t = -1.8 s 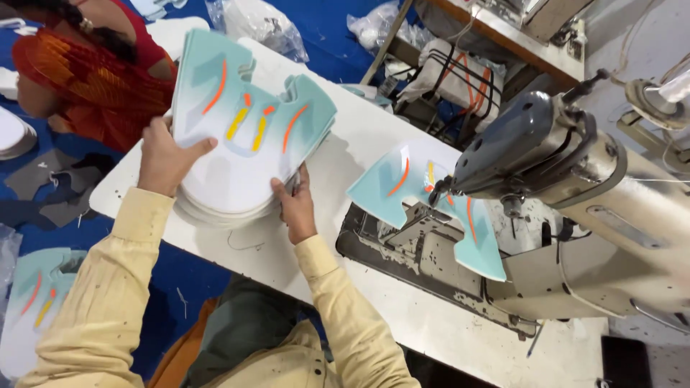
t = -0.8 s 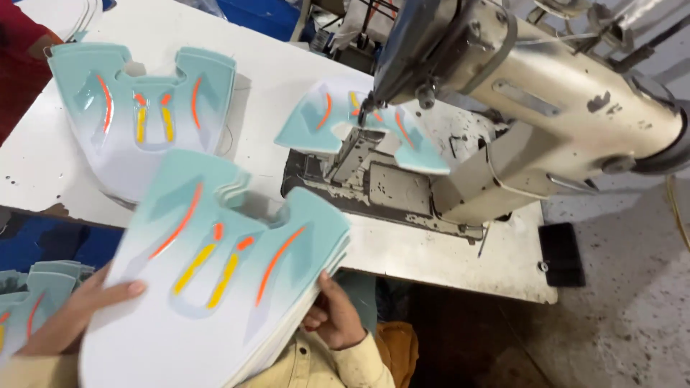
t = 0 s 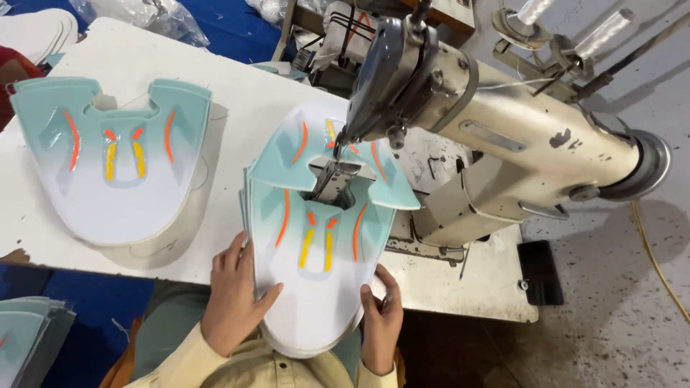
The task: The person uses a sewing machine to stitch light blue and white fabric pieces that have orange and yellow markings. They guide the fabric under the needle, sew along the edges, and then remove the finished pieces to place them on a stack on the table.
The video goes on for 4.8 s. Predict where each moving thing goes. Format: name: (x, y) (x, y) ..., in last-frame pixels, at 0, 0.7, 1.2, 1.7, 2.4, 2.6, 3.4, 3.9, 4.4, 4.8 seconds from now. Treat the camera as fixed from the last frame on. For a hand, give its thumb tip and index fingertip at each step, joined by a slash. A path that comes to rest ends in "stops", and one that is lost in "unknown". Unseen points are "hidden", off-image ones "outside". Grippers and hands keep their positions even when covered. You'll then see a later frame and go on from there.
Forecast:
stack of blue and white fabric pieces: (316, 257) (302, 304) stops
blue and white fabric piece: (327, 149) (327, 149) (327, 149) (327, 149) (332, 85) (308, 61) (255, 63) stops
blue and white fabric piece: (318, 248) (340, 211) (339, 190) (346, 171) (346, 171) (346, 171) (357, 186) (348, 181) (346, 183) (338, 157)
left hand: (279, 288)/(251, 239) (303, 200)/(302, 182) (303, 178)/(300, 160) (240, 98)/(238, 89) (300, 76)/(306, 49) (269, 69)/(263, 42) (325, 218)/(320, 196) (313, 216)/(309, 192) (313, 205)/(307, 181) (308, 175)/(302, 154)
right hand: (364, 286)/(381, 266) (385, 230)/(390, 215) (382, 202)/(385, 189) (453, 149)/(446, 152) (357, 118)/(354, 101) (375, 137)/(378, 130) (404, 191)/(400, 179) (391, 185)/(389, 171) (386, 189)/(392, 178) (380, 161)/(381, 153)

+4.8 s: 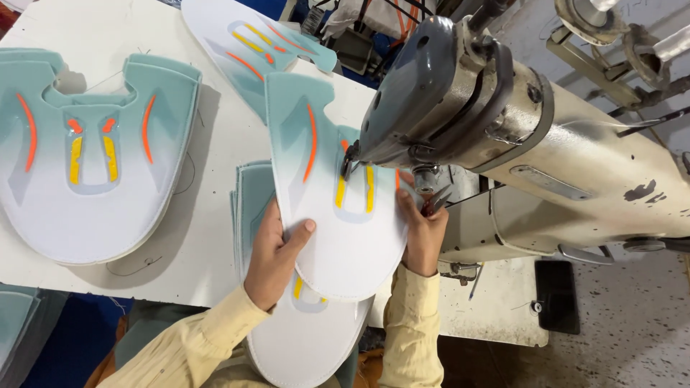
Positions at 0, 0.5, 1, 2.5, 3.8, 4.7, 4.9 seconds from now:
blue and white fabric piece: (350, 190) (355, 171) (367, 178) (353, 213) (339, 159) stops
blue and white fabric piece: hidden hidden hidden hidden (316, 280) (339, 261) (343, 256)
left hand: (311, 223)/(306, 190) (319, 195)/(313, 171) (286, 179)/(308, 169) (273, 250)/(275, 225) (269, 315)/(238, 258) (294, 249)/(297, 227) (299, 242)/(301, 220)
right hand: (402, 193)/(404, 181) (405, 176)/(406, 183) (403, 214)/(408, 205) (419, 259)/(432, 244) (365, 307)/(372, 287) (398, 277)/(401, 259) (401, 265)/(403, 248)

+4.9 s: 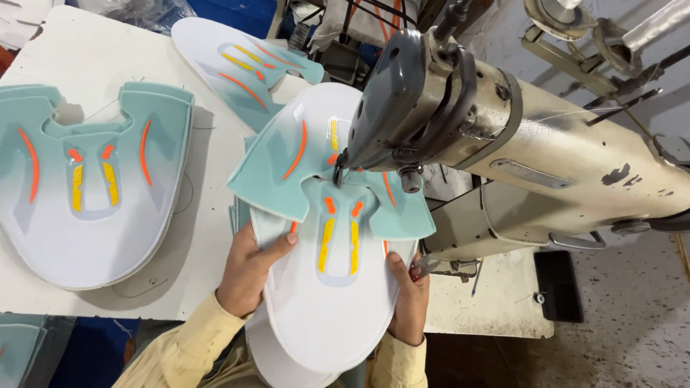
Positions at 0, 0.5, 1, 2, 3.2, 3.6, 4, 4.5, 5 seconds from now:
blue and white fabric piece: (323, 153) (323, 153) (319, 124) (254, 58) hidden hidden hidden hidden hidden
blue and white fabric piece: (339, 250) (342, 216) (349, 204) (346, 213) (346, 212) (345, 212) (345, 210) (344, 209) (346, 189)
left hand: (294, 238)/(294, 217) (297, 204)/(295, 183) (293, 105)/(280, 86) (303, 258)/(297, 218) (305, 262)/(301, 228) (303, 264)/(301, 231) (301, 264)/(299, 231) (304, 258)/(300, 228) (307, 228)/(302, 200)
right hand: (394, 254)/(395, 237) (404, 221)/(400, 211) (395, 159)/(396, 146) (399, 211)/(412, 189) (392, 216)/(398, 197) (391, 216)/(396, 196) (390, 215)/(396, 194) (392, 214)/(398, 197) (394, 188)/(397, 175)

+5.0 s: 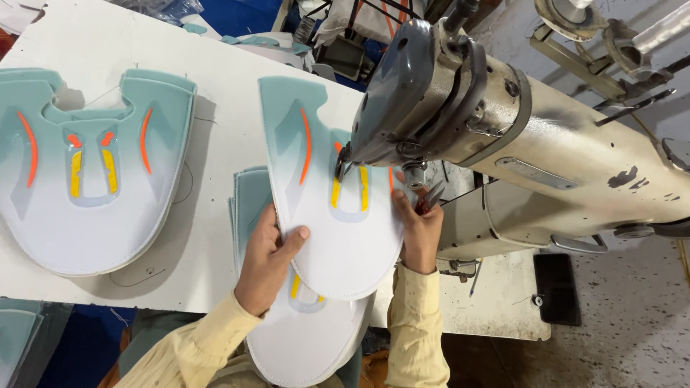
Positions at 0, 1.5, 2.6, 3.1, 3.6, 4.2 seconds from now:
blue and white fabric piece: (347, 190) (367, 191) (343, 198) (333, 158) stops
blue and white fabric piece: hidden hidden hidden (311, 272) (315, 279) (335, 258)
left hand: (307, 229)/(303, 200) (303, 204)/(311, 194) (258, 202)/(256, 176) (211, 214)/(213, 196) (276, 308)/(252, 263) (292, 256)/(284, 214)
right hand: (396, 191)/(399, 178) (398, 244)/(408, 220) (402, 230)/(402, 234) (427, 263)/(412, 270) (378, 304)/(389, 290) (389, 268)/(393, 252)

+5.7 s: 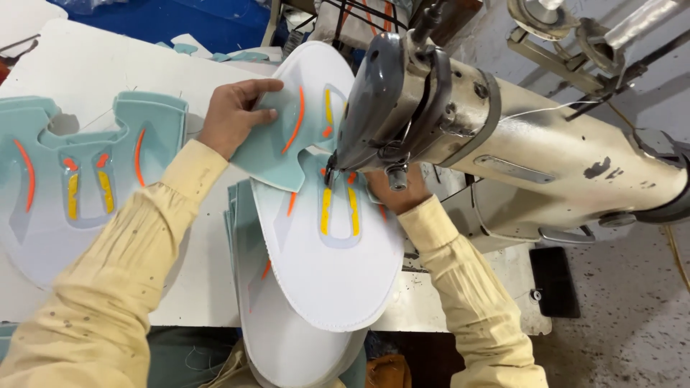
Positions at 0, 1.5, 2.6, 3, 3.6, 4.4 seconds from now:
blue and white fabric piece: (337, 218) (338, 188) (352, 198) (346, 207) (326, 220) (315, 177)
left hand: (276, 121)/(282, 89) (296, 236)/(290, 202) (280, 228)/(289, 219) (326, 306)/(324, 269) (236, 245)/(241, 224) (203, 245)/(205, 221)
right hand: (363, 157)/(355, 142) (387, 197)/(386, 187) (397, 247)/(404, 224) (352, 288)/(366, 257) (383, 246)/(379, 242) (406, 271)/(399, 259)

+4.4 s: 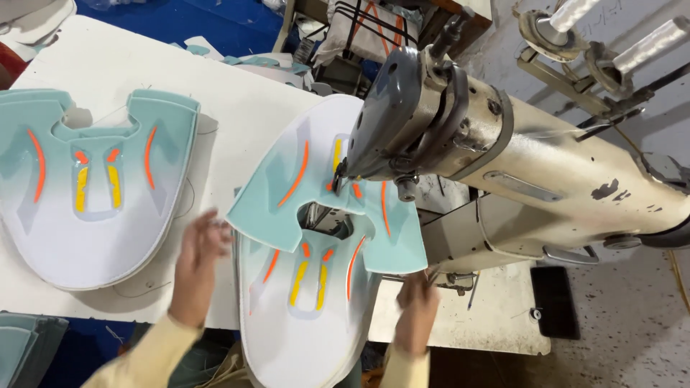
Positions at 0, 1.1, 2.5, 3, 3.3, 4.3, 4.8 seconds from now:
blue and white fabric piece: (329, 178) (329, 178) (322, 134) (333, 115) (327, 101) hidden hidden
blue and white fabric piece: (309, 285) (335, 265) (351, 221) (351, 221) (351, 221) (349, 202) (355, 189)
left hand: (214, 236)/(216, 213) (287, 268)/(285, 237) (289, 125)/(298, 104) (295, 120)/(303, 91) (285, 102)/(292, 73) (305, 243)/(302, 216) (303, 206)/(304, 187)
right hand: (411, 275)/(404, 262) (386, 278)/(390, 262) (388, 174)/(399, 148) (375, 157)/(371, 138) (382, 155)/(379, 139) (398, 215)/(398, 200) (396, 204)/(396, 203)

